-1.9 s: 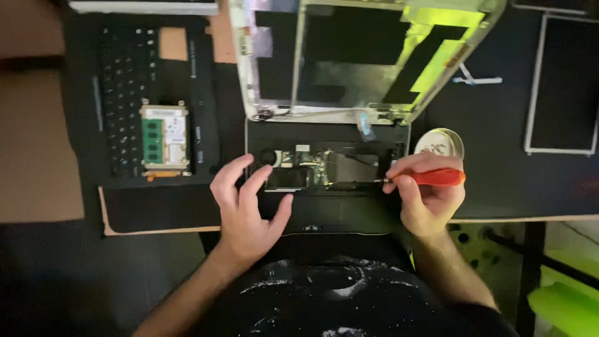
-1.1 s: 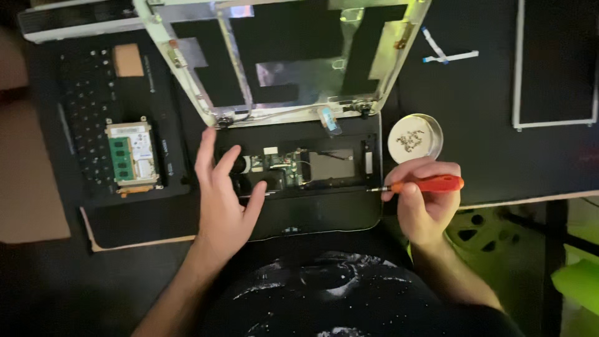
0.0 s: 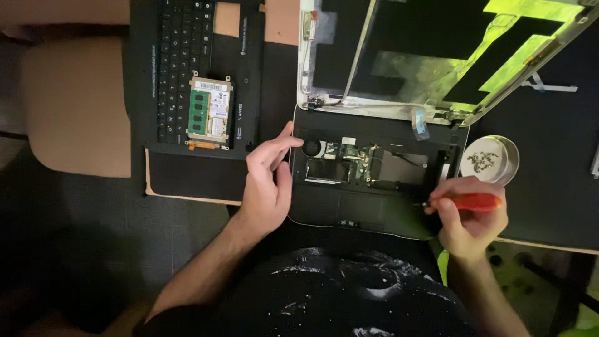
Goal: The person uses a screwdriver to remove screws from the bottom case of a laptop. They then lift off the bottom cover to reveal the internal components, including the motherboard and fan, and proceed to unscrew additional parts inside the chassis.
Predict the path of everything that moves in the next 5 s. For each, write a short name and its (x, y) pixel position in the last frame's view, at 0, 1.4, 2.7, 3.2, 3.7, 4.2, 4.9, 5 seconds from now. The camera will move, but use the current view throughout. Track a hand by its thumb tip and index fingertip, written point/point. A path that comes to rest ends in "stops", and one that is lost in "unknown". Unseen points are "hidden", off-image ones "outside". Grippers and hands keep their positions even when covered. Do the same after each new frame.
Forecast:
orange-handled screwdriver: (466, 202) (501, 221) (532, 210) (532, 184) (571, 194) (531, 148) (515, 142) (516, 138)
round metal tin of screws: (490, 162) (490, 162) (490, 162) (506, 158) (546, 157) stops
left hand: (281, 165)/(294, 144) (310, 168)/(312, 157) (296, 166)/(304, 158) (297, 165)/(306, 158) (296, 164)/(310, 161) (284, 160)/(303, 166) (333, 167)/(317, 123) (334, 162)/(313, 118)
right hand: (442, 198)/(452, 191) (481, 206)/(504, 204) (484, 186)/(519, 204) (481, 174)/(525, 174) (559, 189)/(552, 190) (500, 140)/(558, 137) (485, 128)/(529, 133) (492, 131)/(530, 128)

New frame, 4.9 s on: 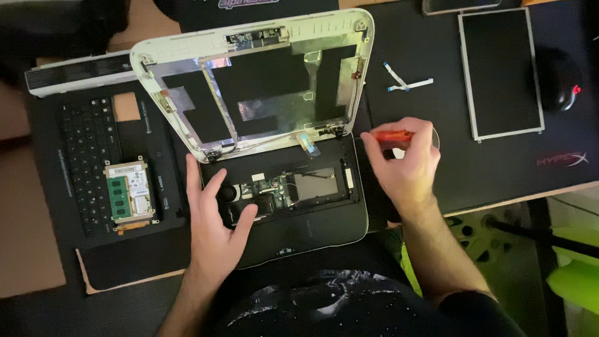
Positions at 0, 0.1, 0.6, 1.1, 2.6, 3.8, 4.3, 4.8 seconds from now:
orange-handled screwdriver: (389, 137) (388, 134) (387, 133) (375, 139) (379, 137) (374, 131) (382, 175) (382, 181)
left hand: (251, 206)/(224, 173) (251, 201)/(221, 169) (247, 193)/(223, 163) (247, 194)/(225, 165) (245, 194)/(224, 166) (243, 195)/(217, 167) (246, 196)/(218, 166) (241, 197)/(216, 172)
right hand: (366, 133)/(392, 128) (371, 134)/(391, 124) (366, 128)/(394, 118) (351, 138)/(374, 132) (370, 136)/(378, 133) (377, 121)/(374, 133) (386, 180)/(383, 176) (383, 184)/(379, 180)

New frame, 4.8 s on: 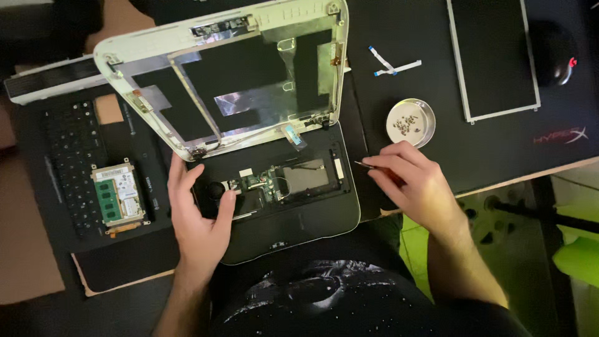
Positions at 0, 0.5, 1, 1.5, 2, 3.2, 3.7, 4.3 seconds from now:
orange-handled screwdriver: (373, 168) (401, 164) (388, 168) (371, 176) (389, 178) (401, 186) stops
open, partly disassembled laptop: (262, 148) (261, 148) (260, 147) (261, 145) (261, 145) (255, 134) (251, 126) (250, 124)
left hand: (229, 191)/(201, 168) (255, 216)/(226, 184) (247, 212)/(218, 176) (251, 216)/(227, 182) (252, 215)/(229, 181) (282, 234)/(255, 195) (287, 220)/(279, 198) (315, 208)/(314, 186)
right hand: (374, 170)/(369, 166) (380, 164)/(395, 157) (370, 166)/(389, 162) (352, 179)/(367, 168) (370, 178)/(376, 173) (386, 191)/(384, 177) (390, 181)/(406, 180) (373, 184)/(397, 179)

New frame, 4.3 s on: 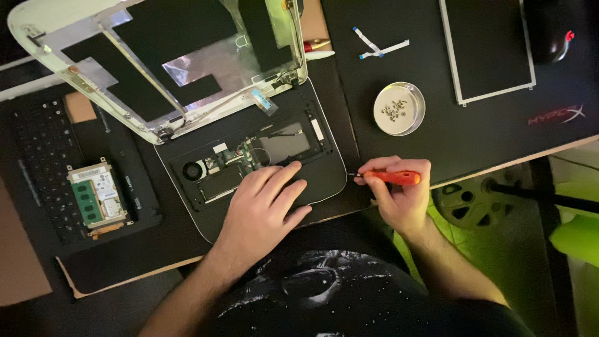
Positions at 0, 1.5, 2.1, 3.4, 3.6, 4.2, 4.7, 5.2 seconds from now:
orange-handled screwdriver: (389, 177) (372, 194) (374, 203) (365, 204) (364, 217) (369, 198) (359, 189) (364, 220)
left hand: (306, 202)/(303, 179) (312, 192)/(306, 171) (310, 195)/(305, 170) (310, 196)/(306, 173) (310, 196)/(307, 171) stops
right hand: (363, 175)/(388, 169) (368, 197)/(361, 188) (347, 201)/(363, 196) (339, 203)/(356, 197) (340, 211)/(356, 212) (338, 195)/(361, 184) (336, 195)/(349, 184) (339, 209)/(348, 211)

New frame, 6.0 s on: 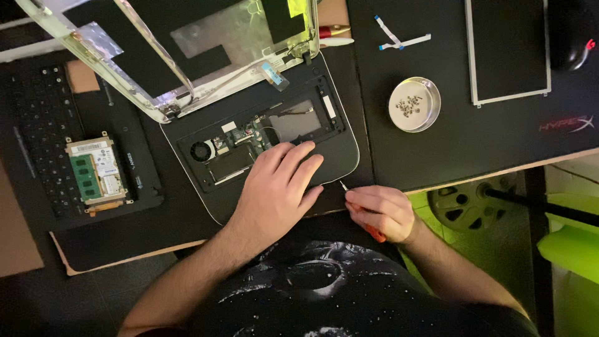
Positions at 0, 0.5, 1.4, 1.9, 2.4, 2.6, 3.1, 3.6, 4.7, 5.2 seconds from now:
orange-handled screwdriver: (367, 223) (392, 199) (387, 177) (393, 180) (377, 203) (386, 202) (367, 209) (358, 207) stops
left hand: (317, 185)/(319, 158) (330, 178)/(330, 148) (331, 179)/(327, 152) (331, 179)/(323, 160) (331, 177)/(322, 166) (331, 176)/(321, 167) (313, 191)/(313, 155) (311, 189)/(310, 158) (313, 188)/(306, 172) (311, 187)/(304, 172)
right hand: (351, 213)/(351, 213) (356, 193)/(388, 193) (360, 177)/(375, 171) (364, 182)/(378, 178) (364, 192)/(356, 174) (366, 186)/(373, 191) (338, 202)/(352, 202) (327, 203)/(353, 198) (324, 205)/(344, 199) (328, 202)/(345, 197)

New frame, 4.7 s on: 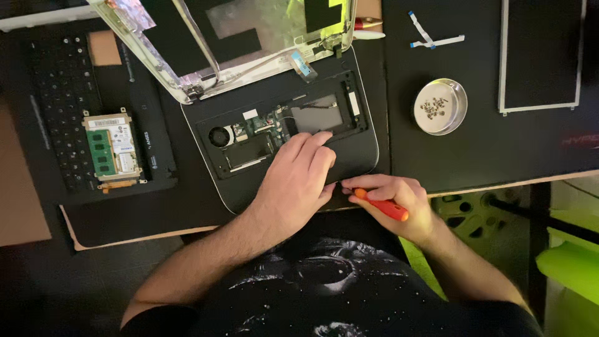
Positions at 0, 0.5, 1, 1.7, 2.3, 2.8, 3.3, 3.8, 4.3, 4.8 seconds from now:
orange-handled screwdriver: (379, 203) (377, 206) (370, 194) (377, 202) (367, 204) (362, 222) (411, 204) (316, 211) (285, 234) (287, 243)
open, partly disassembled laptop: (268, 83) (268, 84) (268, 84) (268, 84) (268, 84) (269, 84) (274, 94) (273, 97) (265, 98) (265, 98)
left hand: (330, 183)/(327, 166) (329, 181)/(326, 165) (330, 183)/(327, 165) (328, 184)/(325, 165) (327, 184)/(325, 166) (329, 180)/(324, 170) (319, 205)/(320, 181) (238, 217)/(202, 193) (232, 217)/(200, 185) (232, 216)/(203, 187)
right hand: (343, 201)/(366, 197) (347, 199)/(366, 195) (344, 197)/(361, 189) (344, 201)/(365, 191) (341, 200)/(352, 199) (346, 208)/(339, 199) (371, 198)/(400, 185) (291, 218)/(306, 197) (265, 236)/(270, 231) (286, 233)/(268, 220)

